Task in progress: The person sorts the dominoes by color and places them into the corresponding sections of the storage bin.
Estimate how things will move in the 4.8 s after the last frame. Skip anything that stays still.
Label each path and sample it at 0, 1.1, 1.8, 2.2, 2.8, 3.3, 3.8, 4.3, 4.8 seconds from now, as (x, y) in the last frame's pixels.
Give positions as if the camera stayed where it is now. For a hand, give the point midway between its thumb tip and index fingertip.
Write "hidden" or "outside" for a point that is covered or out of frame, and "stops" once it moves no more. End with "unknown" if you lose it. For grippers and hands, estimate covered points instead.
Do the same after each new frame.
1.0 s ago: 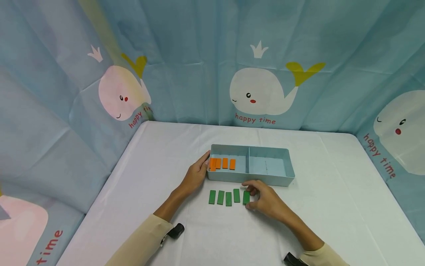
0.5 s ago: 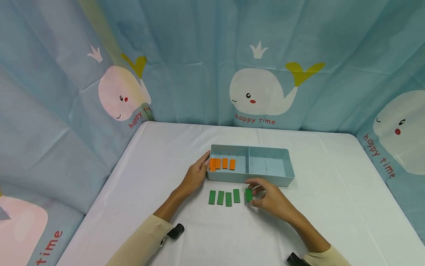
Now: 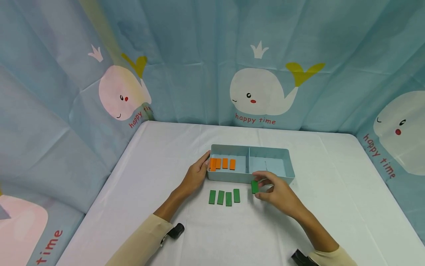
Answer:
green domino: (255, 187) (262, 166) (259, 161) (256, 162) (253, 163) stops
right hand: (251, 186) (260, 163) (256, 159) (252, 161) (249, 162) (249, 161) (252, 161) (252, 162) (253, 169)

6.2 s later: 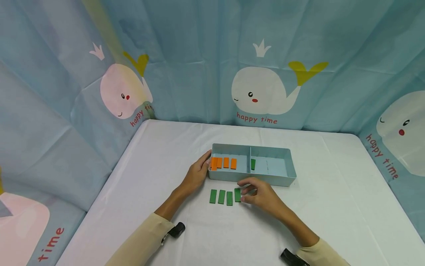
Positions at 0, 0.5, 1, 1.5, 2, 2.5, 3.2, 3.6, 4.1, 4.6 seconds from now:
green domino: (238, 195) (238, 195) (237, 196) (238, 197) (245, 190) (252, 179) (262, 168) (265, 163) (263, 161) (261, 162)
right hand: (236, 194) (233, 198) (232, 199) (234, 198) (241, 191) (249, 180) (259, 168) (262, 163) (260, 160) (257, 161)

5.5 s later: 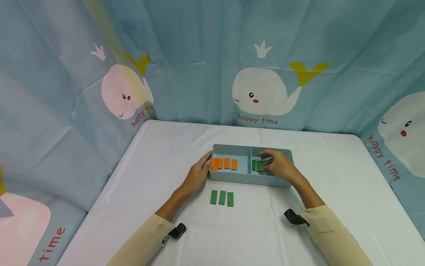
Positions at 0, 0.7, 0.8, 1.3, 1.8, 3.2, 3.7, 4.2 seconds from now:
right hand: (257, 163) (259, 162) (259, 163) (255, 166) (249, 175) (230, 195) (227, 198) (224, 201)

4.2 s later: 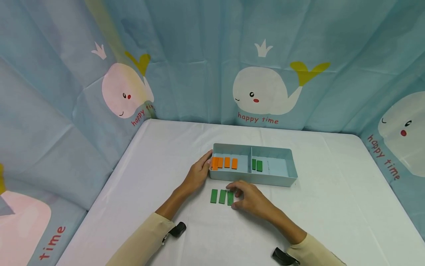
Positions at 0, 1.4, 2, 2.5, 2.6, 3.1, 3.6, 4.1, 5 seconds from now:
green domino: (230, 198) (237, 195) (248, 187) (254, 181) (256, 180) (261, 174) (265, 169) (268, 164) (266, 162)
right hand: (224, 200) (233, 196) (243, 188) (251, 181) (252, 180) (257, 174) (263, 168) (266, 163) (262, 161)

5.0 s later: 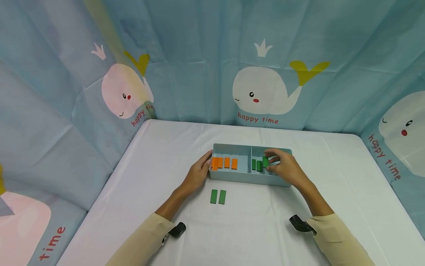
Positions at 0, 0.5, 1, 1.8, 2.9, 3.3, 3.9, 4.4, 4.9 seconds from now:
right hand: (262, 161) (262, 162) (262, 163) (261, 161) (257, 164) (252, 171) (242, 181) (230, 189) (225, 193)

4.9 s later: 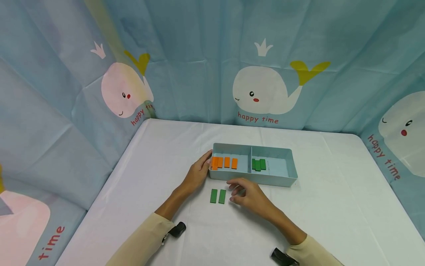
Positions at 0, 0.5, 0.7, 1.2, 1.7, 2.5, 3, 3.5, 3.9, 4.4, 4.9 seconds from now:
green domino: (222, 197) (222, 197) (222, 197) (222, 196) (224, 196) (235, 193) (246, 184) (258, 174) (264, 169) (270, 164) (271, 162)
right hand: (225, 193) (220, 194) (217, 195) (216, 197) (219, 197) (230, 193) (242, 184) (255, 175) (262, 170) (267, 164) (269, 161)

